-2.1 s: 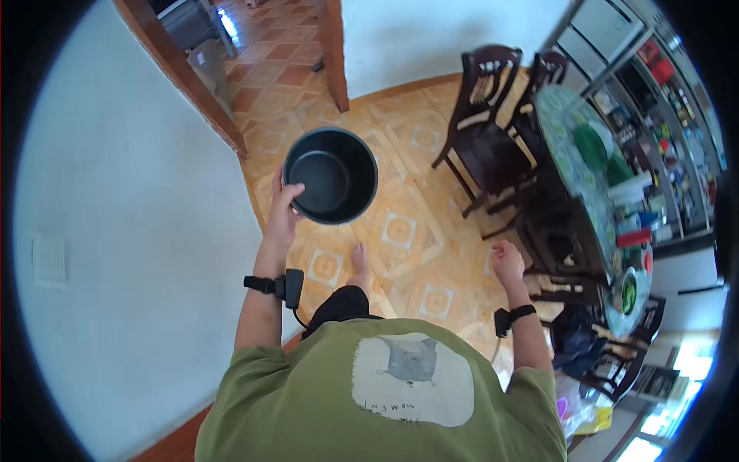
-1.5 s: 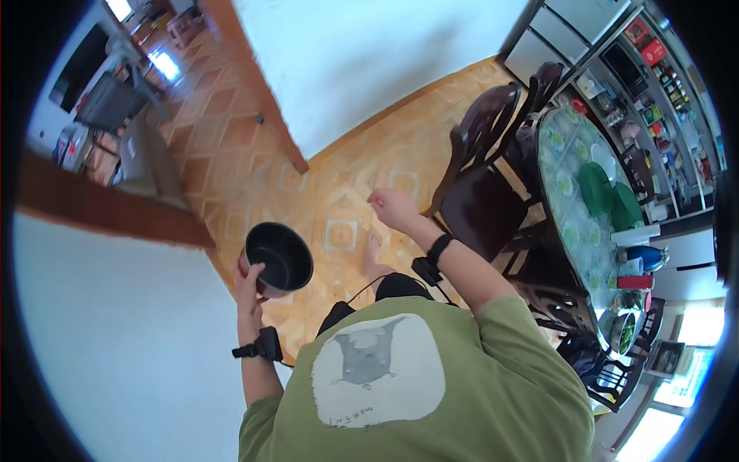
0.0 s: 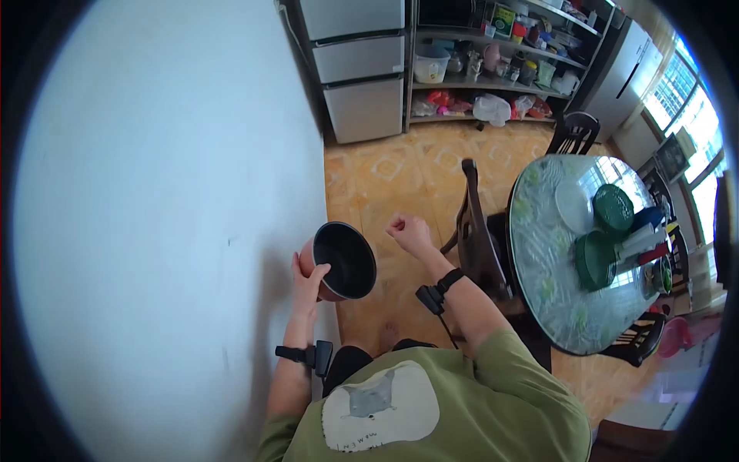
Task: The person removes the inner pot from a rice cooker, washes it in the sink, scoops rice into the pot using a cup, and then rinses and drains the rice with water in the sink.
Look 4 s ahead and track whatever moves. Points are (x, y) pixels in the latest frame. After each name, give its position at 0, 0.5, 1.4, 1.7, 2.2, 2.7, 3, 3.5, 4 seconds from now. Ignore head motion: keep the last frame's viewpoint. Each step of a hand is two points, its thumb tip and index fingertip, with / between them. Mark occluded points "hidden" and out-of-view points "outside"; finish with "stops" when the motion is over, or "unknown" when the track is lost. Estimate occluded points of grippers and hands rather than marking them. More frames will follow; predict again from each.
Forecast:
black and red rice cooker inner pot: (341, 262) (342, 123) (388, 74) (405, 70) (429, 61) (429, 63) (431, 71) stops
translucent plastic measuring cup: (490, 31) (490, 31) (490, 31) (490, 31) (482, 29) (441, 49) (437, 60) (433, 66) hidden
left hand: (325, 265)/(296, 253) (329, 114)/(318, 127) (381, 65)/(381, 76) (397, 62)/(393, 72) (423, 55)/(415, 65) (426, 59)/(414, 72) (428, 67)/(417, 81) (437, 70)/(428, 85) (434, 70)/(426, 85)
right hand: (391, 228)/(397, 225) (418, 122)/(422, 120) (472, 51)/(474, 53) (489, 35)/(493, 38) (487, 30)/(488, 32) (447, 49)/(447, 51) (435, 55)/(435, 56) (436, 66)/(434, 61) (432, 60)/(432, 56)

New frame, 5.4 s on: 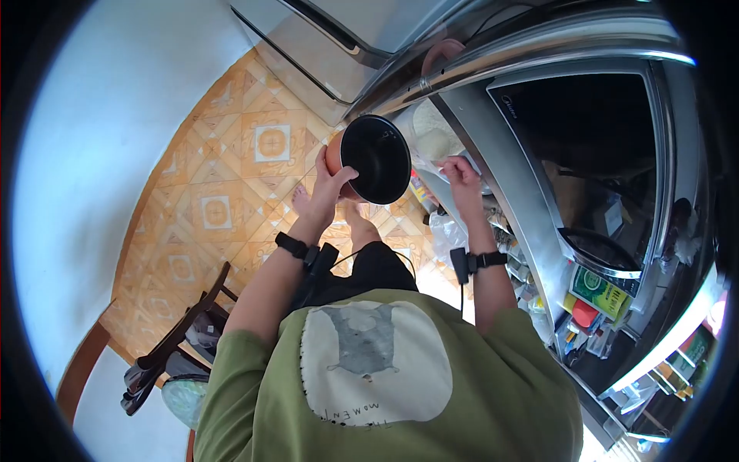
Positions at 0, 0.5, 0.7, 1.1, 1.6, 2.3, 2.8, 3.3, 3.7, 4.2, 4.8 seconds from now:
black and red rice cooker inner pot: (372, 159) (365, 161) (364, 160) (350, 169) (349, 174) (374, 165) (371, 162) (327, 174) (350, 178) (364, 186) (360, 207)
translucent plastic measuring cup: (434, 147) (390, 164) (410, 153) (435, 132) (418, 125) (406, 163) (421, 154) (429, 151) (433, 150) (408, 179) (436, 215)
left hand: (353, 171)/(328, 147) (343, 175)/(325, 151) (342, 172)/(323, 150) (327, 184)/(309, 157) (324, 191)/(306, 162) (354, 176)/(332, 151) (348, 175)/(327, 150) (301, 191)/(285, 155) (326, 191)/(309, 160) (334, 197)/(323, 161) (324, 222)/(324, 175)
right hand: (445, 163)/(441, 161) (388, 191)/(387, 189) (405, 177)/(408, 178) (444, 129)/(450, 129) (433, 131)/(427, 133) (399, 193)/(400, 191) (430, 174)/(426, 172) (419, 135)/(420, 133) (449, 150)/(446, 150) (402, 208)/(402, 203) (434, 247)/(434, 241)

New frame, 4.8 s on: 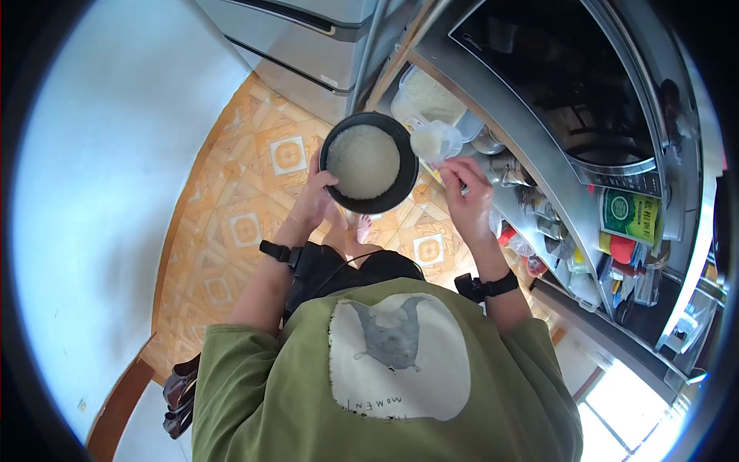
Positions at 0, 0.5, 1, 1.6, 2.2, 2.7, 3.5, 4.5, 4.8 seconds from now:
black and red rice cooker inner pot: (369, 163) (388, 167) (365, 176) (383, 177) (398, 181) (271, 203) (130, 284) (127, 403) (127, 416)
translucent plastic measuring cup: (434, 142) (429, 158) (452, 113) (465, 123) (592, 213) (590, 210) hidden hidden hidden
left hand: (338, 179)/(333, 143) (357, 181)/(354, 154) (340, 193)/(322, 166) (360, 188)/(344, 163) (369, 194)/(361, 163) (241, 235)/(253, 201) (131, 306)/(134, 295) (134, 411)/(144, 412) (134, 423)/(142, 424)
right hand: (441, 172)/(438, 166) (434, 185)/(431, 177) (452, 132)/(455, 127) (469, 146)/(468, 143) (594, 229)/(591, 223) (568, 217)/(552, 220) (102, 211)/(117, 213) (106, 390)/(110, 386) (106, 407)/(110, 404)

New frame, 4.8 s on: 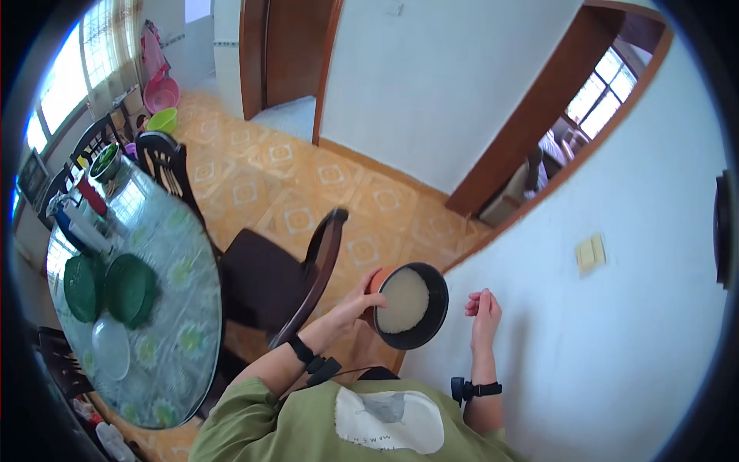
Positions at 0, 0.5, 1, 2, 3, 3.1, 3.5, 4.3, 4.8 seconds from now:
black and red rice cooker inner pot: (409, 305) (376, 135) (340, 97) (250, 61) (309, 27) (316, 25) (351, 27) (405, 35) (435, 43)
left hand: (385, 302)/(378, 269) (360, 139)/(349, 134) (329, 98)/(323, 104) (246, 58)/(239, 64) (303, 23)/(303, 26) (311, 21)/(312, 24) (347, 23)/(349, 27) (401, 32)/(401, 35) (432, 40)/(433, 42)
right hand: (486, 290)/(470, 299) (422, 120)/(415, 132) (405, 80)/(402, 88) (286, 40)/(285, 45) (338, 26)/(333, 28) (344, 26)/(340, 28) (376, 31)/(372, 33) (422, 39)/(418, 41) (455, 50)/(453, 51)

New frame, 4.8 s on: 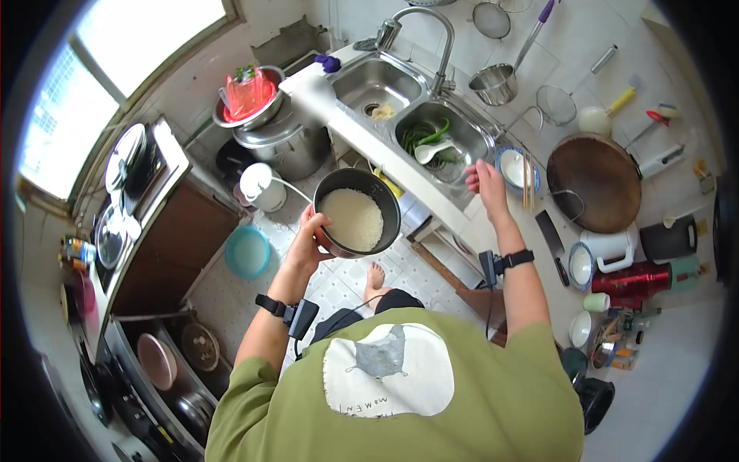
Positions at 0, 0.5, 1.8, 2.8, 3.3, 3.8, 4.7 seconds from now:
black and red rice cooker inner pot: (356, 213) (323, 104) (358, 64) (371, 76) (372, 81) stops
chrome gooseneck faucet with water filter: (416, 16) (416, 16) (416, 16) (407, 32) (421, 47) stops
left hand: (324, 221)/(321, 205) (298, 106)/(300, 104) (338, 59)/(339, 62) (352, 71)/(356, 75) (355, 78)/(356, 83) stops
right hand: (480, 159)/(467, 171) (399, 98)/(398, 103) (454, 68)/(453, 70) (395, 31)/(385, 31) (367, 92)/(373, 88) (359, 94)/(361, 97) (359, 91)/(363, 90)

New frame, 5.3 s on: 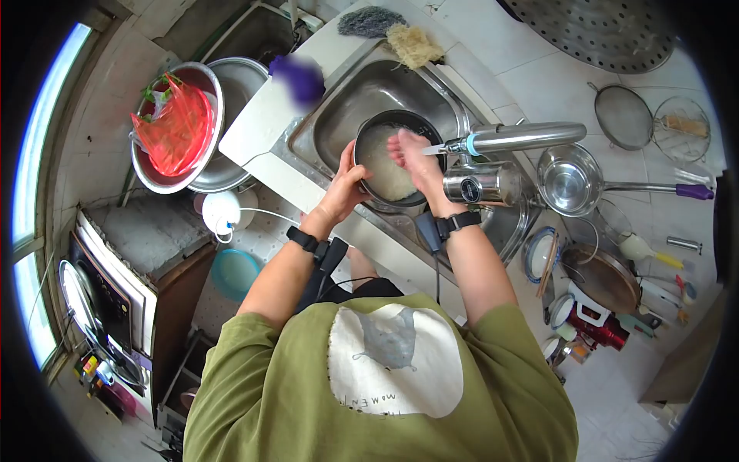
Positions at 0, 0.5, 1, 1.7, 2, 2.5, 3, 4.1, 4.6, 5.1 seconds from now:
black and red rice cooker inner pot: (398, 159) (399, 160) (401, 160) (396, 188) (391, 199) (390, 196) (389, 205) stops
left hand: (369, 173)/(361, 141) (368, 173)/(362, 140) (370, 175)/(364, 141) (361, 195)/(363, 163) (356, 202)/(352, 170) (359, 200)/(346, 170) (353, 207)/(353, 172) (355, 201)/(353, 171) stops
right hand: (397, 128)/(384, 138) (415, 120)/(389, 128) (445, 147)/(445, 144) (417, 184)/(414, 172) (363, 201)/(361, 179) (350, 218)/(345, 218) (352, 197)/(354, 195) (350, 193)/(353, 190) (351, 222)/(347, 211) (351, 196)/(353, 192)

